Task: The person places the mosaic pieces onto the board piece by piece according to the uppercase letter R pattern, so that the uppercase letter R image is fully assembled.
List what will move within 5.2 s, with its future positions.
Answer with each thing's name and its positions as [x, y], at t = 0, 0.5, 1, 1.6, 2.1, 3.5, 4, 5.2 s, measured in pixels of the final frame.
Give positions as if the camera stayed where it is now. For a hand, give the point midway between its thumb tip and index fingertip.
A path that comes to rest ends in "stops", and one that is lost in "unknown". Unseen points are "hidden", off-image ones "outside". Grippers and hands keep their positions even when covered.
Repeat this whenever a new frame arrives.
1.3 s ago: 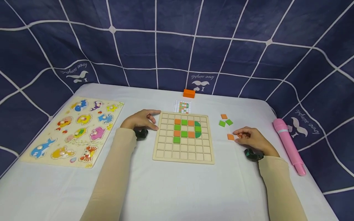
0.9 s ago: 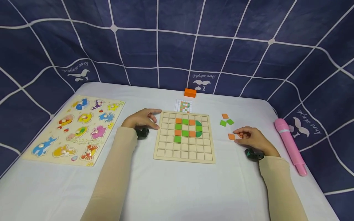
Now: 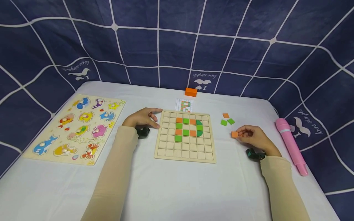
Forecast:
orange square mosaic tile: [235, 134] [234, 132] [229, 132] [218, 133] [208, 134] [186, 138] stops
right hand: [238, 137] [237, 134] [232, 134] [222, 135] [211, 135] [187, 140] [186, 141] [198, 135]

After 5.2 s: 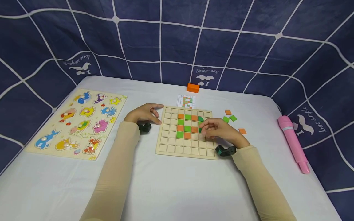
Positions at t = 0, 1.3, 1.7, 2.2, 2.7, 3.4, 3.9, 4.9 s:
orange square mosaic tile: [242, 131] [242, 131] [242, 131] [242, 131] [242, 131] [242, 131] [242, 131] [233, 127]
right hand: [200, 132] [235, 118] [246, 116] [249, 118] [249, 122] [244, 131] [245, 133] [235, 129]

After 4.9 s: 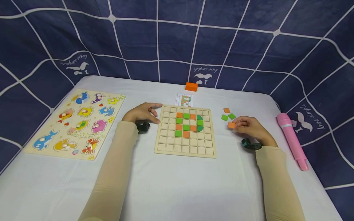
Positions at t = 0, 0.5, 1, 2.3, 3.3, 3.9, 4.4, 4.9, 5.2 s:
orange square mosaic tile: [232, 125] [221, 125] [214, 126] [191, 134] [179, 140] stops
right hand: [234, 127] [224, 127] [216, 128] [192, 136] [179, 143] [177, 143] [180, 140] [194, 129] [204, 121]

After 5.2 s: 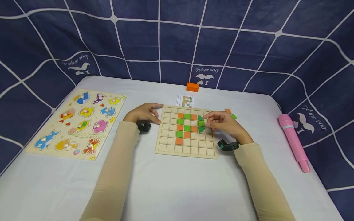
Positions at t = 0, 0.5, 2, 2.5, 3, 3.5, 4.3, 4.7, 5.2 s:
green square mosaic tile: [234, 117] hidden [233, 118] [233, 118] [231, 120] [222, 121] [203, 132] [196, 139] [187, 147]
right hand: [205, 122] [220, 114] [235, 120] [235, 121] [233, 122] [224, 123] [206, 135] [197, 142] [188, 151]

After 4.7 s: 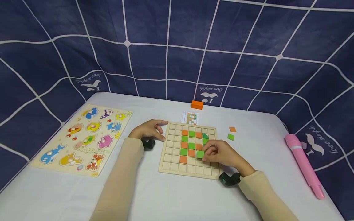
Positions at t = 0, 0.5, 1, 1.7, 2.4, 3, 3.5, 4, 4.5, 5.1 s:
green square mosaic tile: [200, 155] [192, 163] [186, 167] [183, 167] stops
right hand: [202, 158] [192, 167] [186, 172] [183, 172] [184, 167] [199, 149] [212, 138] [229, 125] [240, 125] [239, 126]

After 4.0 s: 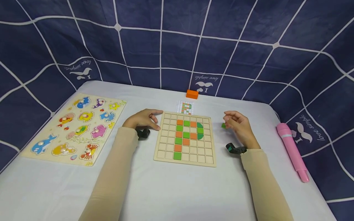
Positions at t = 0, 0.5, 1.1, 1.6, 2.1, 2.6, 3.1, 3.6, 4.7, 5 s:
orange square mosaic tile: [227, 119] [227, 119] [227, 119] [227, 119] [227, 119] [227, 118] [227, 118] [228, 118] [225, 121] [221, 124]
right hand: [224, 116] [234, 115] [234, 117] [232, 118] [230, 118] [229, 119] [229, 120] [229, 120] [227, 123] [223, 126]

